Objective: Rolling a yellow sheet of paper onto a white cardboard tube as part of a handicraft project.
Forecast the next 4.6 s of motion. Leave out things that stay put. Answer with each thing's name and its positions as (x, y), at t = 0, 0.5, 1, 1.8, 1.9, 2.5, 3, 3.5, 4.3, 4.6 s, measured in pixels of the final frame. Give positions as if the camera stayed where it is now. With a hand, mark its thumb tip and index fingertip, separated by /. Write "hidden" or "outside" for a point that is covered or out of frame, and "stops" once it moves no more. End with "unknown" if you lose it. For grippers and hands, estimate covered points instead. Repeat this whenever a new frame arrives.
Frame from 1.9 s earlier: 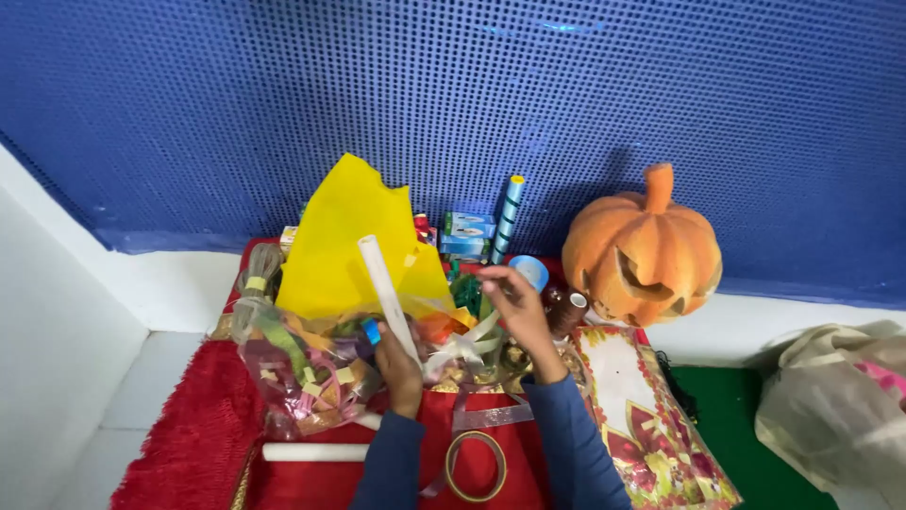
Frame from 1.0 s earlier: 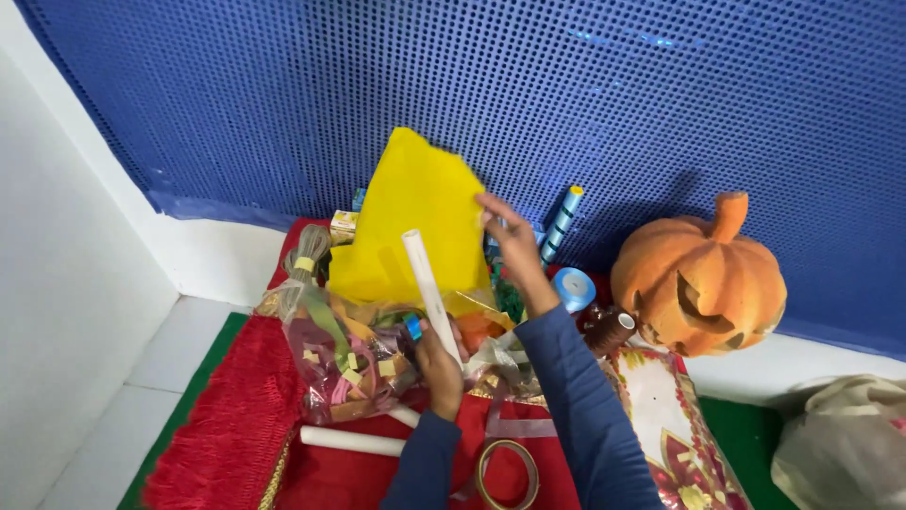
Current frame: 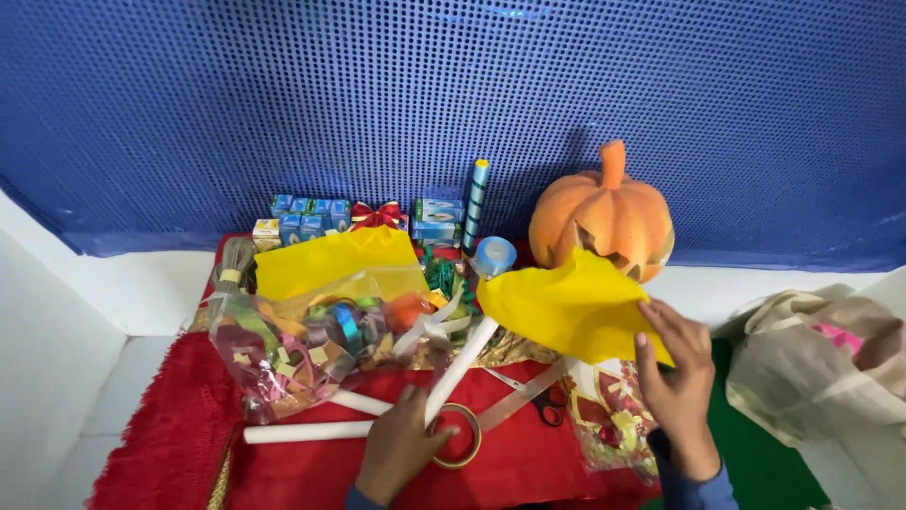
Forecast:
yellow paper sheet: (578, 307) (531, 380) (521, 390) (493, 422) (493, 420) (489, 421) (486, 412) (489, 419) (482, 420) (482, 420)
white cardboard tube: (456, 374) (425, 370) (309, 368) (330, 353) (328, 355) (411, 404) (503, 465) (513, 460) (487, 469) (491, 469)
roll of tape: (452, 435) (440, 433) (354, 417) (370, 395) (369, 397) stops
translucent pink ribbon strip: (507, 407) (445, 384) (413, 443) (388, 463) stops
left hand: (459, 430)/(429, 414) (423, 422)/(408, 416) (328, 416)/(312, 430) (354, 388)/(338, 396) (356, 387)/(336, 397) (383, 443)/(383, 438) (478, 487)/(459, 471) (493, 479)/(482, 451) (441, 467)/(437, 450) (404, 482)/(409, 461)
right hand: (641, 335)/(641, 306) (514, 469)/(510, 442) (495, 485)/(491, 462) outside/(454, 498) outside/(457, 500) (525, 452)/(526, 418) (536, 454)/(523, 413) (608, 448)/(603, 431) (546, 477)/(535, 451) (547, 476)/(536, 453)

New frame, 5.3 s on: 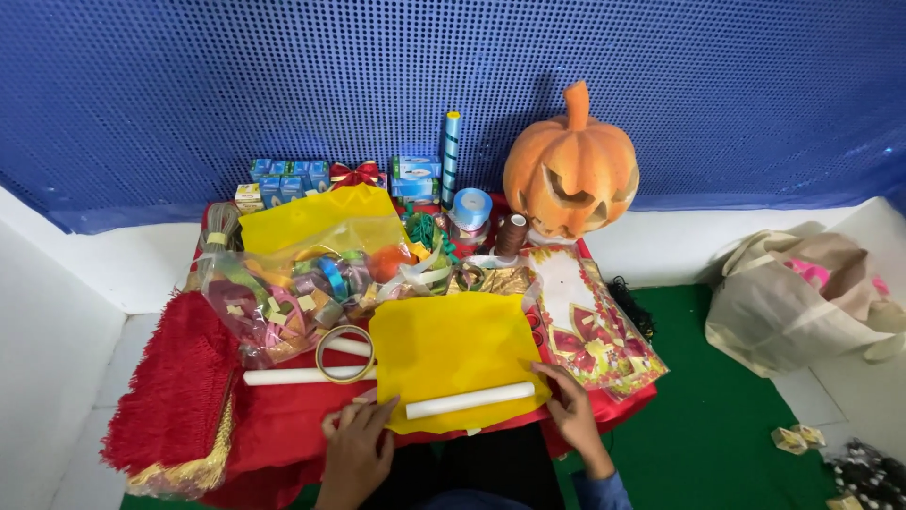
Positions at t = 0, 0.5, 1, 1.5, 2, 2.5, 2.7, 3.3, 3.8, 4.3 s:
left hand: (388, 432)/(396, 395) (394, 437)/(395, 401) (409, 439)/(409, 400) (432, 438)/(433, 401) (431, 434)/(427, 402) (432, 440)/(426, 400) (432, 439)/(425, 400) (432, 439)/(422, 399) (429, 438)/(421, 396) (428, 439)/(423, 404)
right hand: (551, 402)/(533, 366) (534, 399)/(526, 375) (555, 399)/(541, 370) (545, 403)/(529, 385) (540, 417)/(515, 402) (517, 426)/(510, 411) (516, 426)/(511, 412) (531, 424)/(524, 381) (524, 424)/(519, 391) (530, 414)/(527, 382)

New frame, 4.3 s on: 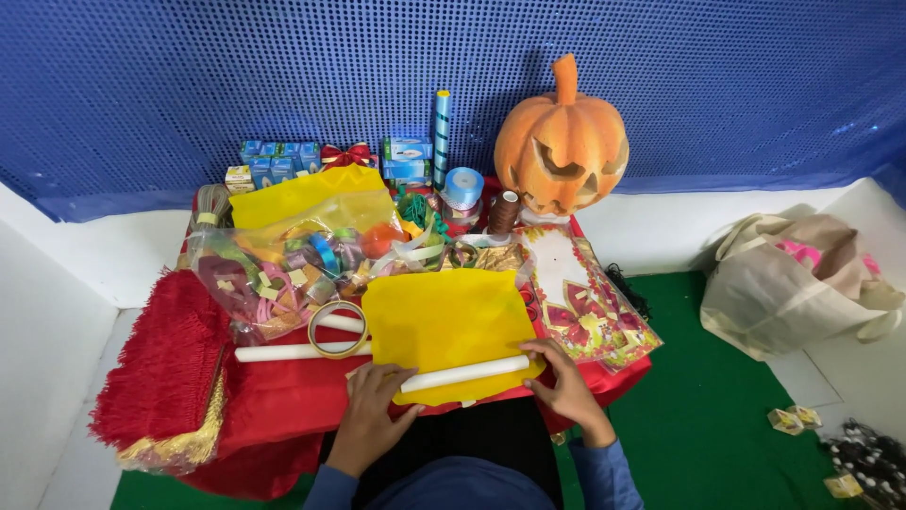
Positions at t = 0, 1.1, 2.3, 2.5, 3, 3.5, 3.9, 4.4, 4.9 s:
left hand: (420, 407)/(414, 372) (417, 400)/(411, 386) (411, 387)/(409, 382) stops
right hand: (522, 380)/(518, 348) (509, 395)/(506, 364) (508, 370)/(506, 357) (508, 368)/(506, 358) (507, 369)/(506, 358) (467, 373)/(468, 353) (459, 370)/(461, 365) stops

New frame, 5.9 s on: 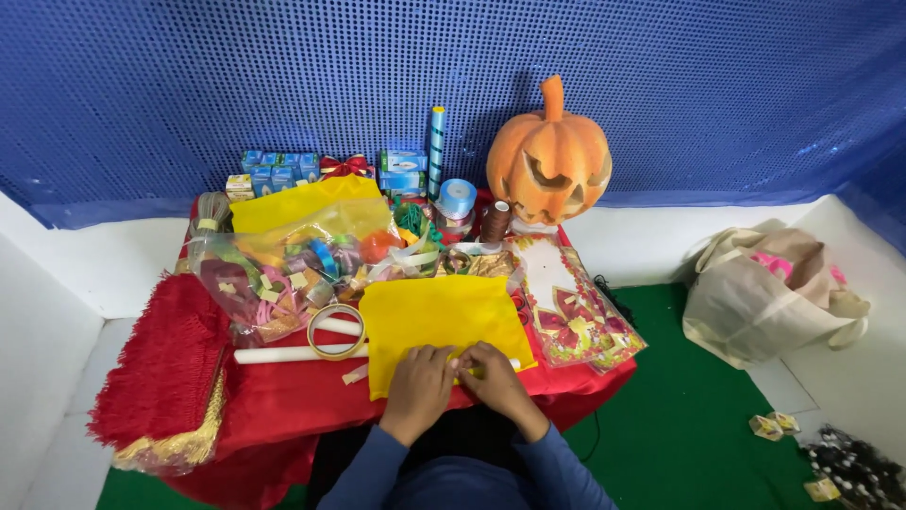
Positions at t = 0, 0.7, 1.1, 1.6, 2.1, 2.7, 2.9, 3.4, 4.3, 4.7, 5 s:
left hand: (455, 361)/(453, 350) (435, 363)/(431, 364) (451, 366)/(454, 355) (448, 364)/(450, 358) (442, 366)/(450, 355) (440, 372)/(442, 365) (441, 375)/(442, 369) (442, 375)/(447, 381) (447, 380)/(446, 376) (446, 379)/(455, 369) (446, 374)/(455, 364)
right hand: (457, 369)/(458, 366) (453, 372)/(458, 370) (456, 372)/(459, 371) (455, 373)/(456, 371) (458, 385)/(459, 381) (473, 387)/(472, 378) (476, 387)/(472, 381) (475, 389)/(473, 383) (473, 394)/(475, 389) stops

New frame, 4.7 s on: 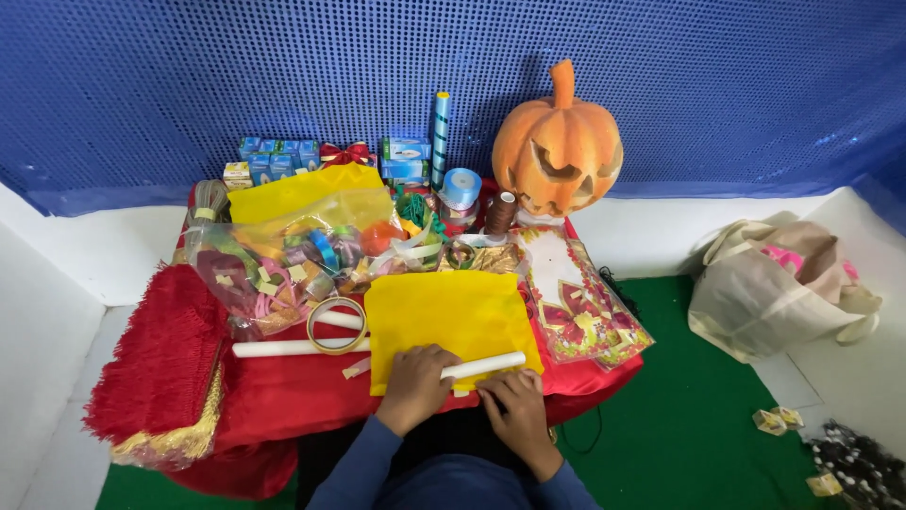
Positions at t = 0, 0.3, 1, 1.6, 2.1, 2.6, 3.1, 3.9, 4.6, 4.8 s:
left hand: (450, 376)/(458, 365) (449, 371)/(458, 361) (418, 385)/(421, 368) (400, 370)/(406, 354) (381, 393)/(383, 378) (385, 396)/(386, 378) (385, 398)/(390, 378) (406, 402)/(383, 363) (448, 407)/(442, 363) (448, 409)/(440, 366)
right hand: (482, 391)/(479, 387) (483, 390)/(482, 389) (503, 374)/(499, 361) (519, 370)/(519, 353) (528, 372)/(526, 358) (523, 372)/(524, 356) (521, 373)/(517, 361) stops

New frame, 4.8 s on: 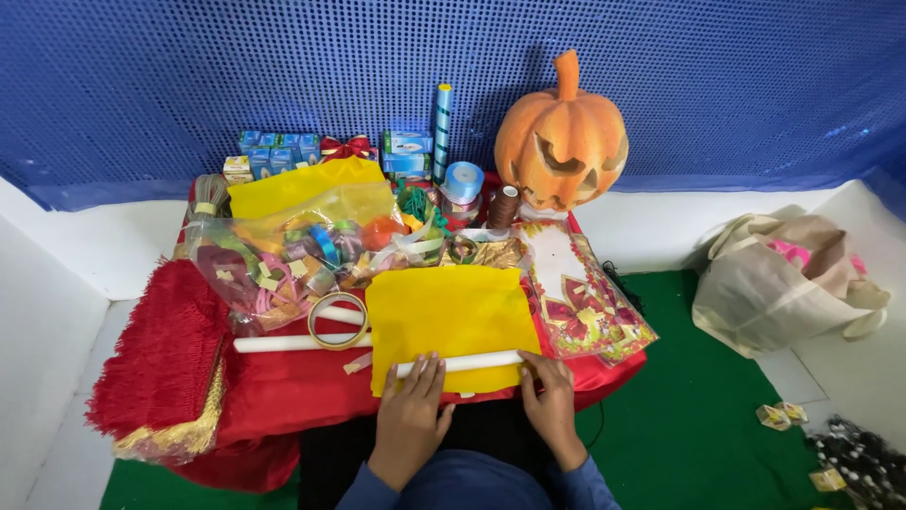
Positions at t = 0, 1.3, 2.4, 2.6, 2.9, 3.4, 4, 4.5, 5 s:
left hand: (452, 405)/(443, 362) (447, 404)/(444, 366) (447, 400)/(447, 372) (449, 399)/(446, 373) (452, 400)/(445, 370) (453, 391)/(448, 378) (441, 379)/(443, 387) (452, 375)/(444, 377) (452, 377)/(445, 379)
right hand: (524, 370)/(520, 353) (476, 397)/(479, 382) (473, 379)/(473, 377) stops

